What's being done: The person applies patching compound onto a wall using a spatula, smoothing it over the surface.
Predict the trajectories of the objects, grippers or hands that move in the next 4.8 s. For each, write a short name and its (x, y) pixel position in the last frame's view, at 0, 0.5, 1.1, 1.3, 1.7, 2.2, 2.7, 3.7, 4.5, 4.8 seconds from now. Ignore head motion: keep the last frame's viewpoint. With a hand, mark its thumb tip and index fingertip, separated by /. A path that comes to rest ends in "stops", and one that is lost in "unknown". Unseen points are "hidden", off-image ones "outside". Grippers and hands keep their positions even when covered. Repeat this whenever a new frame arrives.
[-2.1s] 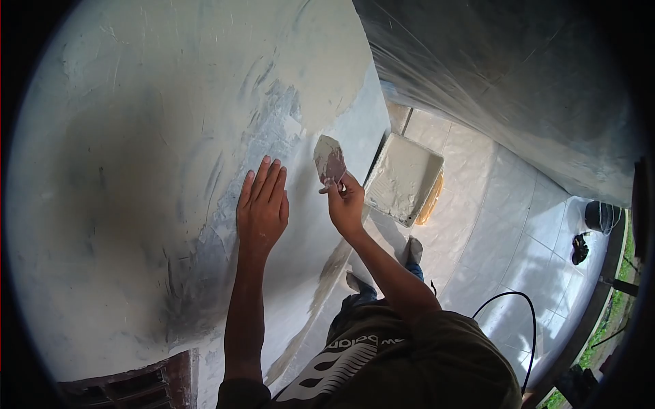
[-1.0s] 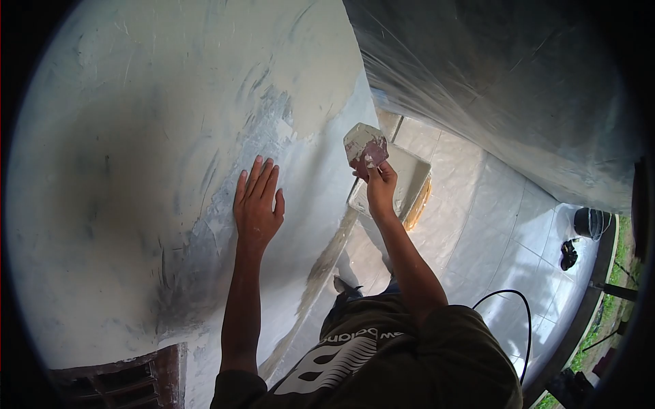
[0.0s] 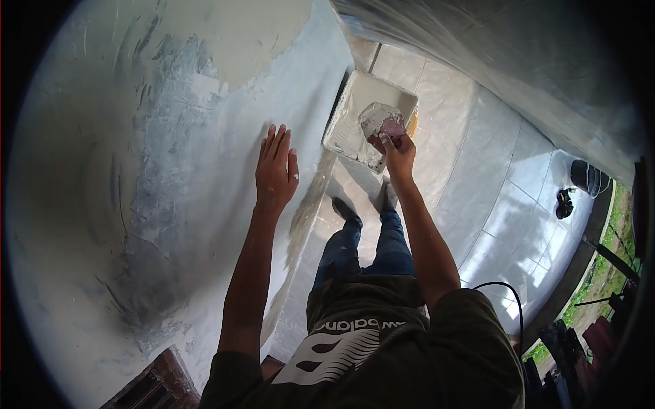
reddish putty spatula: (383, 125) (372, 134) (354, 118) (352, 117) (350, 123) (351, 112) (372, 98) (321, 202) (184, 25) (149, 54)
right hand: (383, 137)/(385, 132) (374, 141)/(378, 138) (357, 123)/(360, 122) (354, 123)/(356, 121) (350, 128)/(351, 126) (350, 118)/(352, 114) (372, 105)/(373, 99) (322, 217)/(319, 202) (191, 54)/(186, 27) (166, 89)/(150, 62)

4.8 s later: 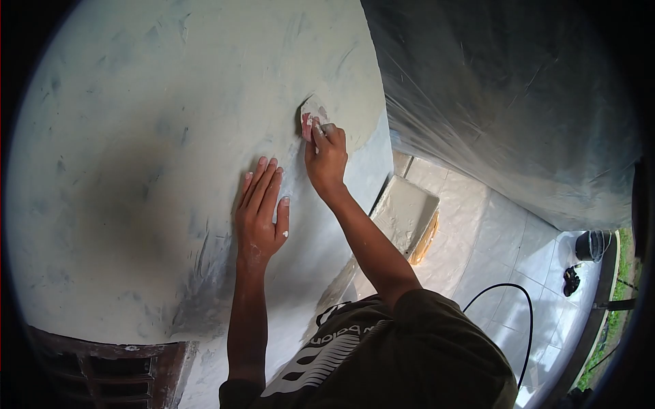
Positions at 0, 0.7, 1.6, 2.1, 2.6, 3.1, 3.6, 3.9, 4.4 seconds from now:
reddish putty spatula: (313, 117) (304, 146) (323, 117) (325, 114) (324, 114) (328, 110) (333, 110) (309, 174) (308, 169)
left hand: (278, 198)/(278, 170) (277, 201)/(279, 172) (283, 204)/(285, 176) (283, 209)/(288, 180) (282, 211)/(287, 183) stops
right hand: (313, 141)/(314, 121) (310, 160)/(309, 143) (321, 137)/(323, 122) (322, 137)/(324, 120) (320, 138)/(323, 123) (326, 133)/(328, 119) (331, 135)/(332, 117) (310, 192)/(311, 172) (311, 187)/(311, 167)

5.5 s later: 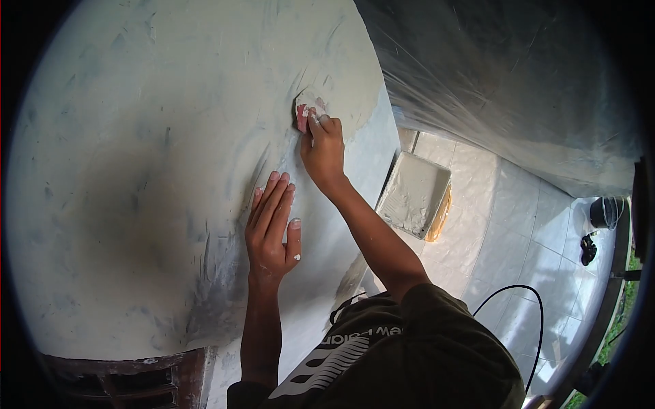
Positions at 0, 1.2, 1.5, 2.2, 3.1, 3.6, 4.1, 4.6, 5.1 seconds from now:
reddish putty spatula: (309, 110) (326, 90) (307, 143) (329, 103) (268, 93) (284, 74) (313, 70) (360, 101) (325, 138)
left hand: (287, 218)/(290, 188) (288, 222)/(289, 191) (281, 226)/(282, 194) (273, 239)/(273, 206) (290, 244)/(295, 217) (298, 247)/(305, 223) (301, 246)/(308, 224) (299, 233)/(305, 212) (299, 230)/(304, 210)
right hand: (310, 135)/(310, 112) (328, 111)/(326, 93) (311, 158)/(309, 132) (323, 122)/(325, 101) (276, 120)/(279, 105) (286, 98)/(288, 96) (311, 91)/(314, 90) (356, 114)/(356, 100) (324, 167)/(324, 140)

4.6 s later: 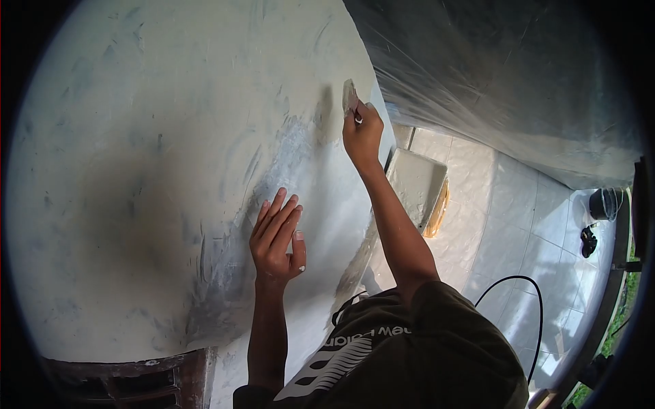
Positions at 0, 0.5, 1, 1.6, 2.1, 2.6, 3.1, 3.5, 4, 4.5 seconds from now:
reddish putty spatula: (351, 99) (316, 137) (316, 140) (325, 138) (316, 159) (305, 163) (306, 143) (324, 84) (327, 139) (323, 95)
left hand: (292, 232)/(298, 212) (291, 229)/(297, 209) (288, 222)/(293, 204) (289, 213)/(288, 186) (290, 206)/(290, 179) (287, 206)/(287, 177) (292, 204)/(292, 175) (291, 209)/(292, 180) (284, 200)/(280, 168) (284, 199)/(280, 163)
right hand: (347, 112)/(346, 98) (316, 166)/(315, 140) (320, 165)/(316, 142) (328, 157)/(325, 134) (322, 182)/(317, 161) (312, 185)/(308, 163) (304, 172)/(302, 155) (326, 106)/(325, 87) (334, 159)/(331, 142) (322, 118)/(323, 102)

